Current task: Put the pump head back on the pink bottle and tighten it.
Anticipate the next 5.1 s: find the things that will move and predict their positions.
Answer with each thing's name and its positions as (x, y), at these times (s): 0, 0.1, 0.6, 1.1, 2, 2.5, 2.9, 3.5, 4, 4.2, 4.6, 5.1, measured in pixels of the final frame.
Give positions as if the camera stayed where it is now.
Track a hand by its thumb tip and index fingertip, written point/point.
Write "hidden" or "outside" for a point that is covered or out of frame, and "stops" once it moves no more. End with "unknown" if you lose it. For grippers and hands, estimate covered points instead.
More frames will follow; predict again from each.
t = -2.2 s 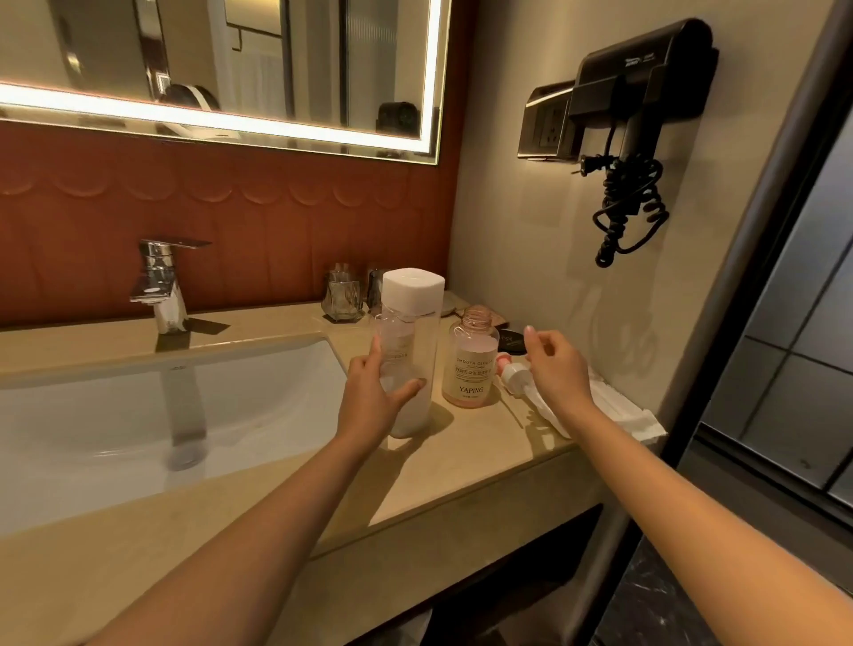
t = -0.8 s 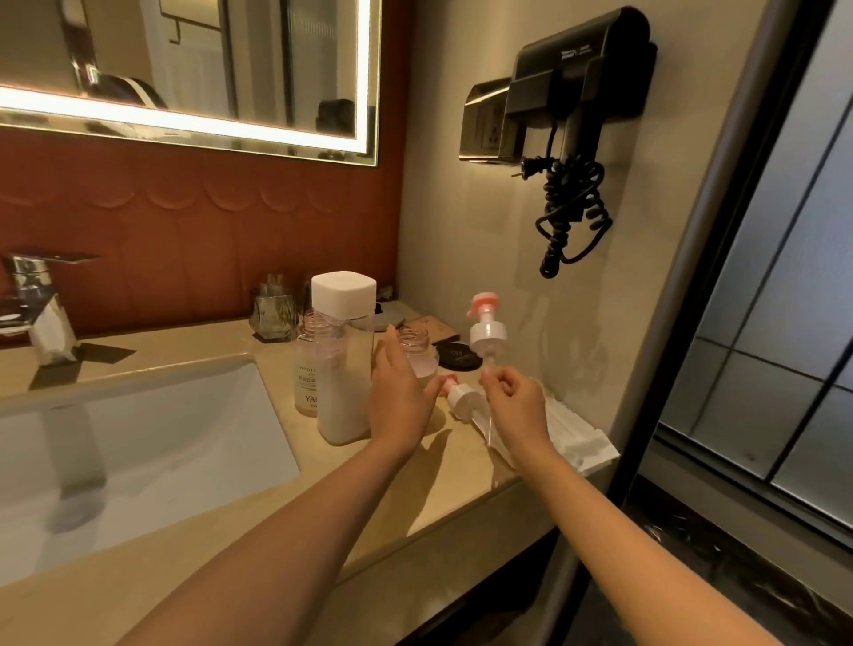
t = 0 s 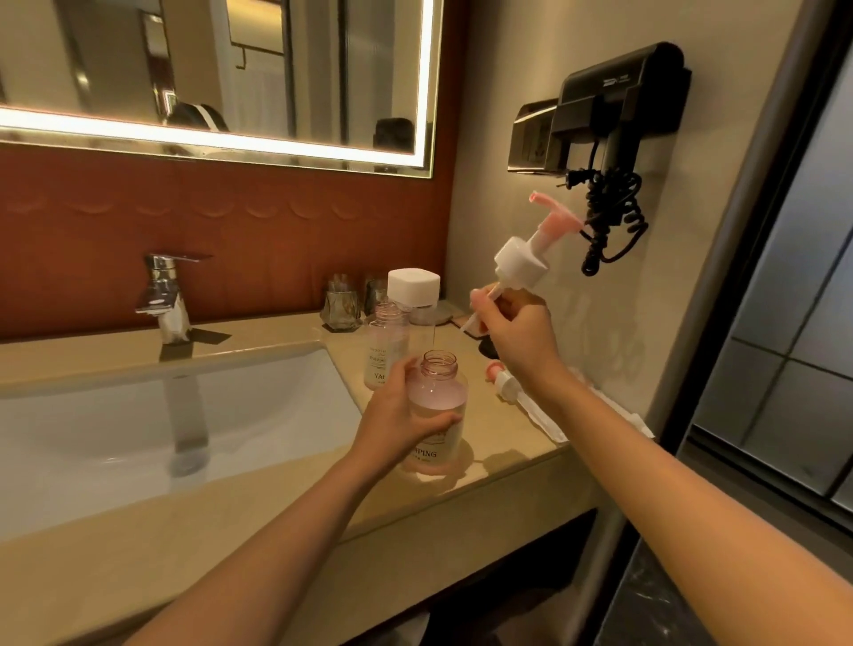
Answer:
pink and white pump head: (524, 260) (492, 269) (465, 327) (451, 327) (431, 346) (433, 346) (434, 344) (436, 343) stops
left hand: (464, 412)/(423, 353) (457, 416)/(420, 358) (455, 413)/(416, 363) (451, 431)/(422, 379) stops
right hand: (475, 287)/(472, 302) (448, 305)/(450, 327) (422, 350)/(440, 331) (416, 343)/(430, 313) (429, 339)/(415, 337) (425, 342)/(422, 340) (418, 342)/(419, 342) (422, 343)/(427, 342) (419, 332)/(426, 350) (412, 336)/(418, 332) (418, 336)/(426, 340) (418, 334)/(427, 329)

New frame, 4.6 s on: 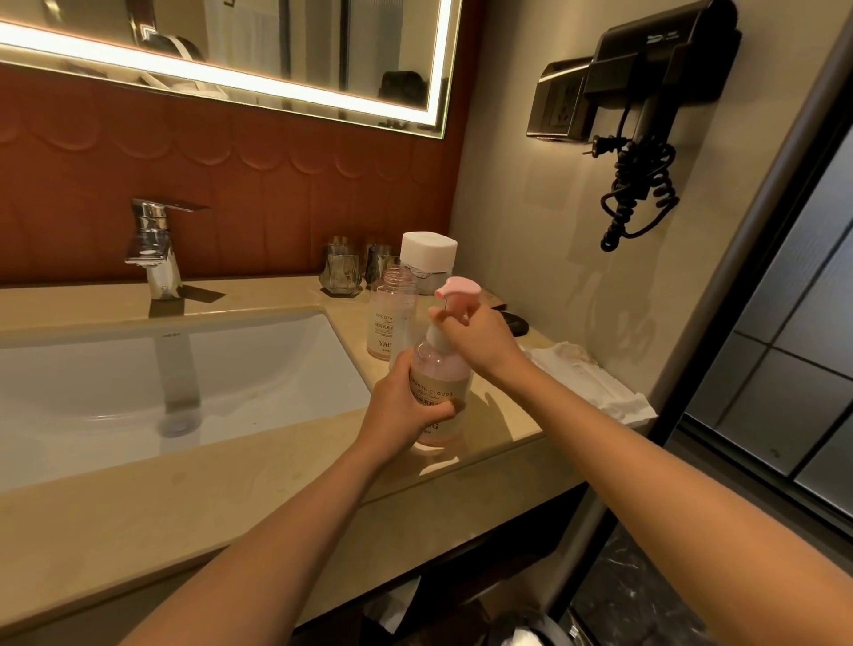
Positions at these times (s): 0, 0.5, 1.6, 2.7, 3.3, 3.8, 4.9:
pink soap bottle: (439, 390) (438, 389) (436, 391) (424, 363) (451, 347) stops
pink soap bottle: (392, 316) (392, 316) (392, 316) (392, 316) (392, 316) (391, 315) (418, 371)
pink and white pump head: (452, 308) (452, 305) (452, 311) (437, 291) (461, 274) stops
pink and white pump head: hidden hidden (514, 357) (509, 346) (504, 347) (498, 350) (473, 185)
left hand: (464, 400)/(432, 345) (465, 401)/(433, 344) (465, 401)/(435, 347) (444, 375)/(414, 323) (424, 322)/(386, 304) (412, 323)/(372, 286) (444, 392)/(396, 333)
right hand: (433, 303)/(439, 308) (433, 301)/(441, 297) (434, 309)/(429, 313) (508, 338)/(523, 335) (491, 350)/(517, 330) (483, 349)/(511, 337) (471, 182)/(488, 178)

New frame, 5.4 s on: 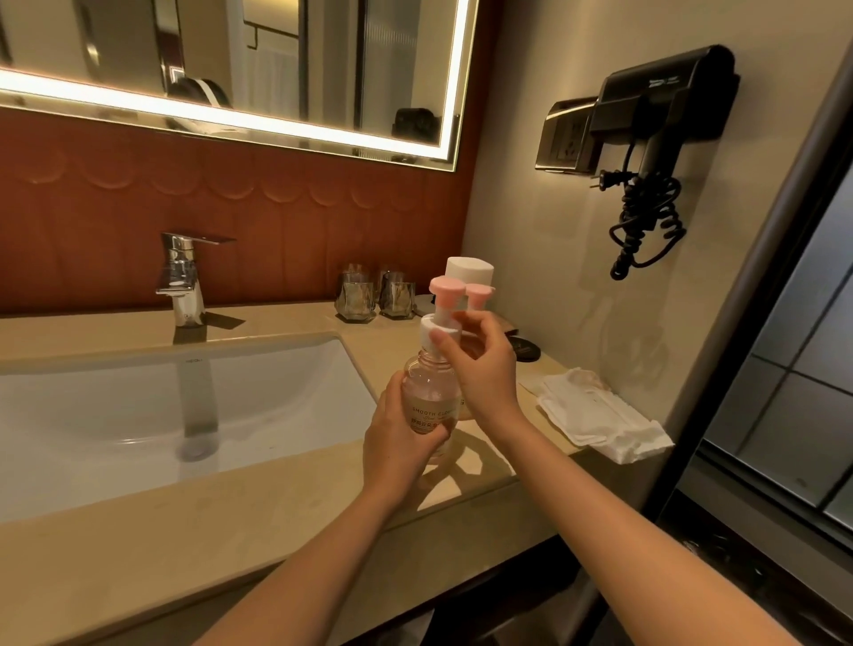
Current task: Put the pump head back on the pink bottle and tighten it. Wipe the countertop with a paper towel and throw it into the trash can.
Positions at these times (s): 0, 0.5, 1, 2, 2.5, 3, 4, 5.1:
pink soap bottle: (431, 400) (429, 403) (428, 404) (431, 408) (428, 406) (429, 406) (431, 409) (500, 372)
pink and white pump head: (443, 317) (434, 336) (438, 335) (443, 330) (444, 329) (443, 335) (444, 328) (511, 314)
left hand: (452, 421)/(405, 364) (455, 420)/(406, 362) (453, 422)/(406, 365) (457, 426)/(407, 366) (458, 424)/(407, 366) (459, 424)/(410, 367) (457, 423)/(406, 370) (495, 392)/(454, 351)
right hand: (434, 328)/(452, 310) (435, 313)/(436, 321) (426, 333)/(424, 337) (422, 328)/(421, 344) (419, 333)/(425, 343) (432, 333)/(424, 350) (398, 335)/(443, 332) (566, 401)/(563, 401)

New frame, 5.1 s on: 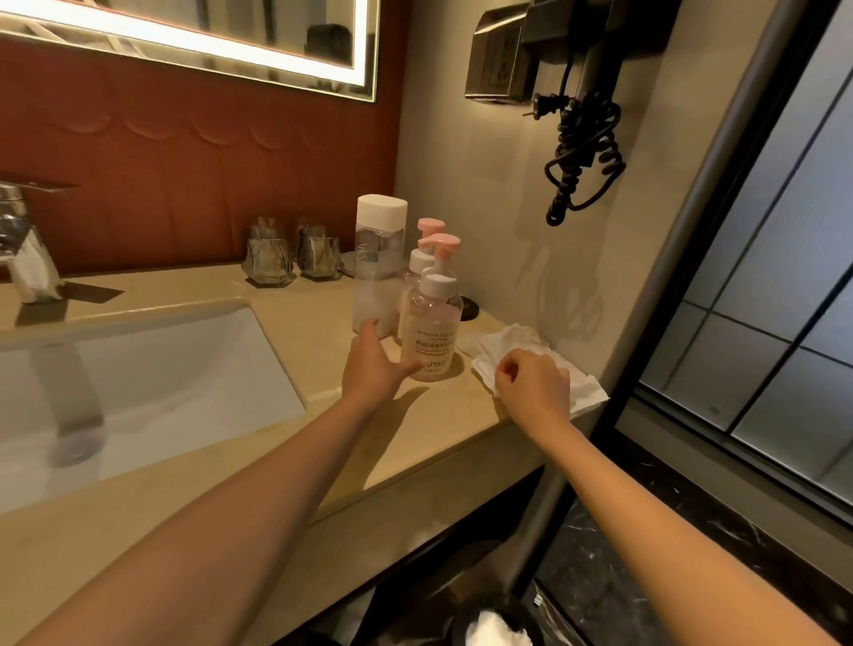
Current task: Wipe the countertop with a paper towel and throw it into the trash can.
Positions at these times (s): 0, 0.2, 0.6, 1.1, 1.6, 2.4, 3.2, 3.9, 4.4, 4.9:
white paper towel: (513, 349) (516, 353) (517, 332) (511, 332) (407, 313) (378, 419) (329, 336) (353, 408) (248, 483) outside
left hand: (424, 359)/(378, 315) (417, 359)/(396, 328) (456, 365)/(441, 341) (507, 379)/(471, 339) (343, 298)/(347, 296) (332, 402)/(332, 414) (305, 330)/(305, 328) (323, 395)/(328, 386) (225, 450)/(241, 447) outside
right hand: (501, 363)/(499, 363) (502, 384)/(505, 366) (528, 296)/(520, 298) (523, 276)/(515, 280) (477, 280)/(473, 285) (408, 413)/(405, 398) (352, 335)/(352, 333) (375, 417)/(379, 399) (258, 499)/(272, 465) outside

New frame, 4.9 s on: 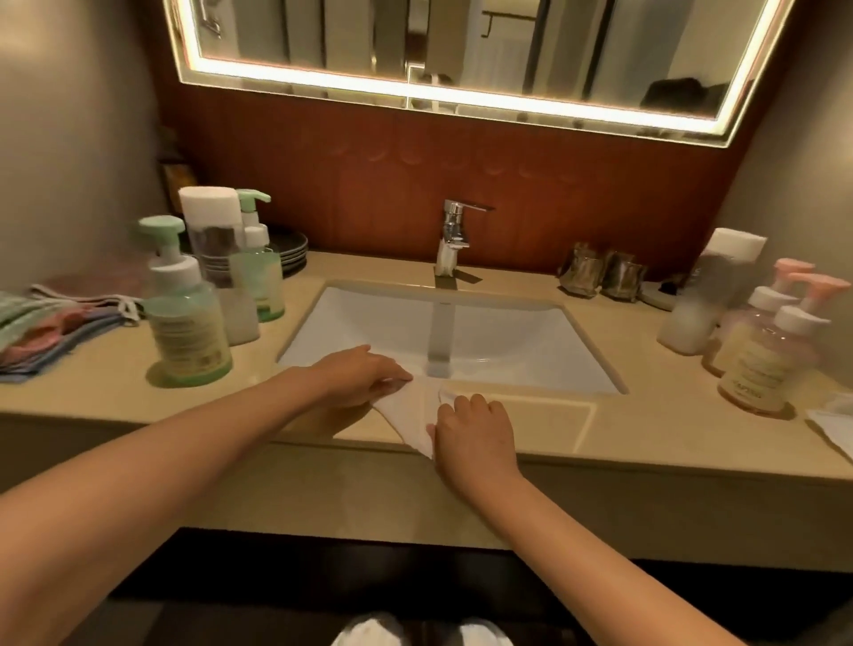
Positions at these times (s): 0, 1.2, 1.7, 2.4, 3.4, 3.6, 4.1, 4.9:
white paper towel: (414, 410) (360, 423) (276, 421) (271, 410) (233, 387) (236, 387) (250, 359) (274, 326)
left hand: (399, 379)/(415, 374) (348, 413)/(348, 395) (250, 406)/(267, 380) (256, 396)/(252, 390) (218, 381)/(221, 367) (221, 375)/(225, 374) (219, 354)/(220, 367) (244, 326)/(251, 329)
right hand: (438, 430)/(447, 422) (381, 408)/(393, 407) (313, 379)/(306, 370) (298, 369)/(291, 368) (254, 365)/(259, 369) (252, 363)/(260, 367) (270, 346)/(275, 347) (281, 311)/(280, 313)

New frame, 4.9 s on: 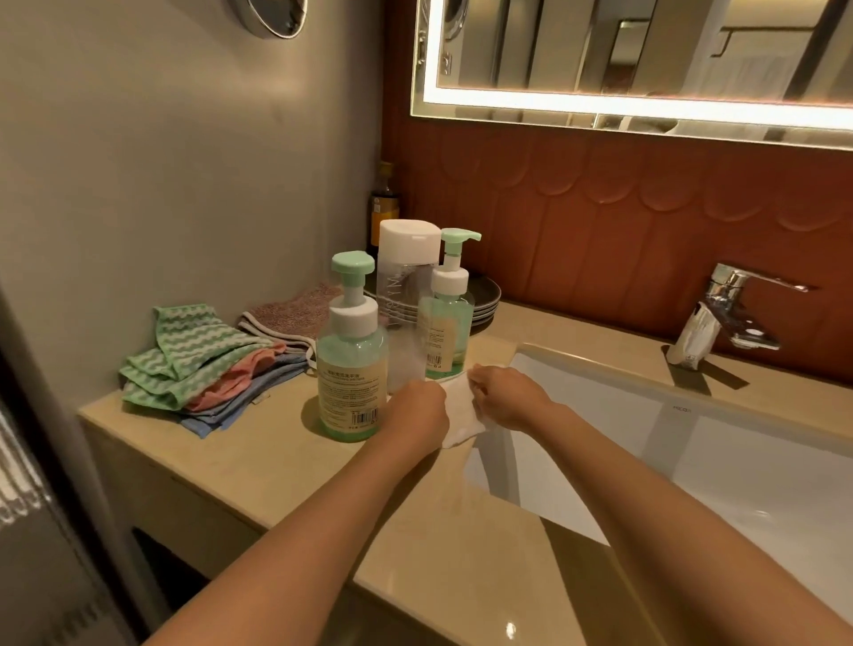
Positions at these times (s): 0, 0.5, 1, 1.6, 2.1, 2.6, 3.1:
white paper towel: (460, 406) (462, 391) (439, 434) (421, 535) outside hidden hidden
left hand: (429, 405)/(436, 407) (432, 394)/(442, 392) (403, 434)/(423, 427) (379, 530)/(404, 504) outside unknown
right hand: (470, 387)/(466, 385) (475, 371)/(469, 356) (459, 419)/(462, 420) (454, 541)/(463, 534) outside unknown

